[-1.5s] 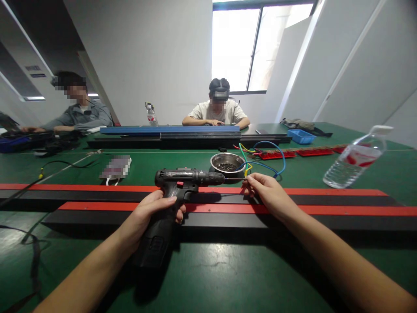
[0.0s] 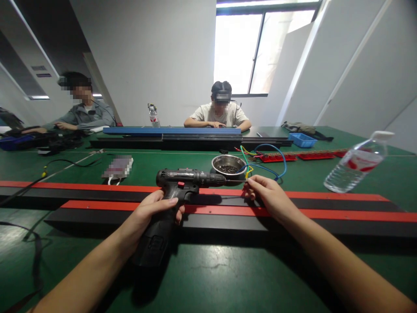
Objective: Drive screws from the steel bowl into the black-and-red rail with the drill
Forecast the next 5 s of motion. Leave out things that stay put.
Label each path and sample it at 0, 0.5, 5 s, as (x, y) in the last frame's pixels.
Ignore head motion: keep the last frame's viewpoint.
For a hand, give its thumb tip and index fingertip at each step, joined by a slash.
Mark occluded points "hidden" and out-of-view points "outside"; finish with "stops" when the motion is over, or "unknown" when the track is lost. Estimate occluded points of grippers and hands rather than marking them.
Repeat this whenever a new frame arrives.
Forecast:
right hand: (244, 177)/(245, 189) (245, 176)/(246, 188) (243, 270)/(228, 229)

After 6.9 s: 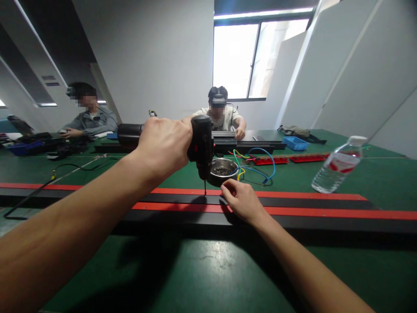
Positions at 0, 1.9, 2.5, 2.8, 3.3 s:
black cordless drill: (192, 141) (191, 140) (193, 138) (183, 149) (164, 168)

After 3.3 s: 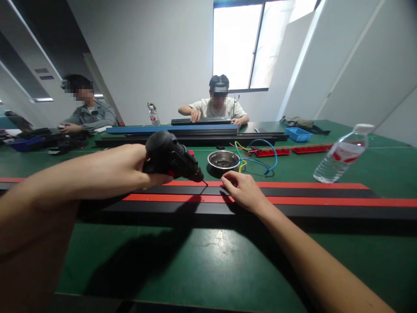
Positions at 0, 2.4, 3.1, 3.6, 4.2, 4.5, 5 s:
black cordless drill: (166, 158) (168, 175) (167, 175) (168, 175) (168, 177) (169, 182) (165, 180)
small dark screw: hidden hidden hidden hidden (224, 166) (230, 172) (234, 169)
left hand: (170, 176)/(166, 160) (174, 176)/(178, 177) (173, 176)/(178, 177) (174, 176)/(178, 178) (173, 178)/(177, 180) (176, 183)/(179, 186) (171, 182)/(176, 183)

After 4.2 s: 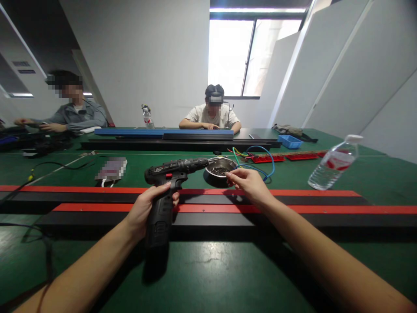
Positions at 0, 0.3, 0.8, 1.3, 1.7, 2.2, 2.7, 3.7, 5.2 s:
black cordless drill: (166, 185) (167, 191) (164, 189) (168, 194) (169, 195) (170, 196) stops
small dark screw: (225, 173) (231, 180) (236, 177) (242, 171) (241, 174) (240, 175) (241, 175) (241, 175) (235, 181)
left hand: (172, 186)/(176, 189) (175, 193)/(178, 196) (170, 191)/(176, 193) (178, 197)/(179, 200) (178, 198)/(180, 200) (180, 196)/(180, 201) (180, 197)/(181, 202) stops
right hand: (223, 174)/(226, 180) (231, 181)/(232, 182) (236, 178)/(237, 181) (242, 174)/(243, 177) (242, 175)/(242, 177) (243, 176)/(243, 176) (243, 176)/(243, 177) (241, 175)/(243, 180) (235, 183)/(235, 182)

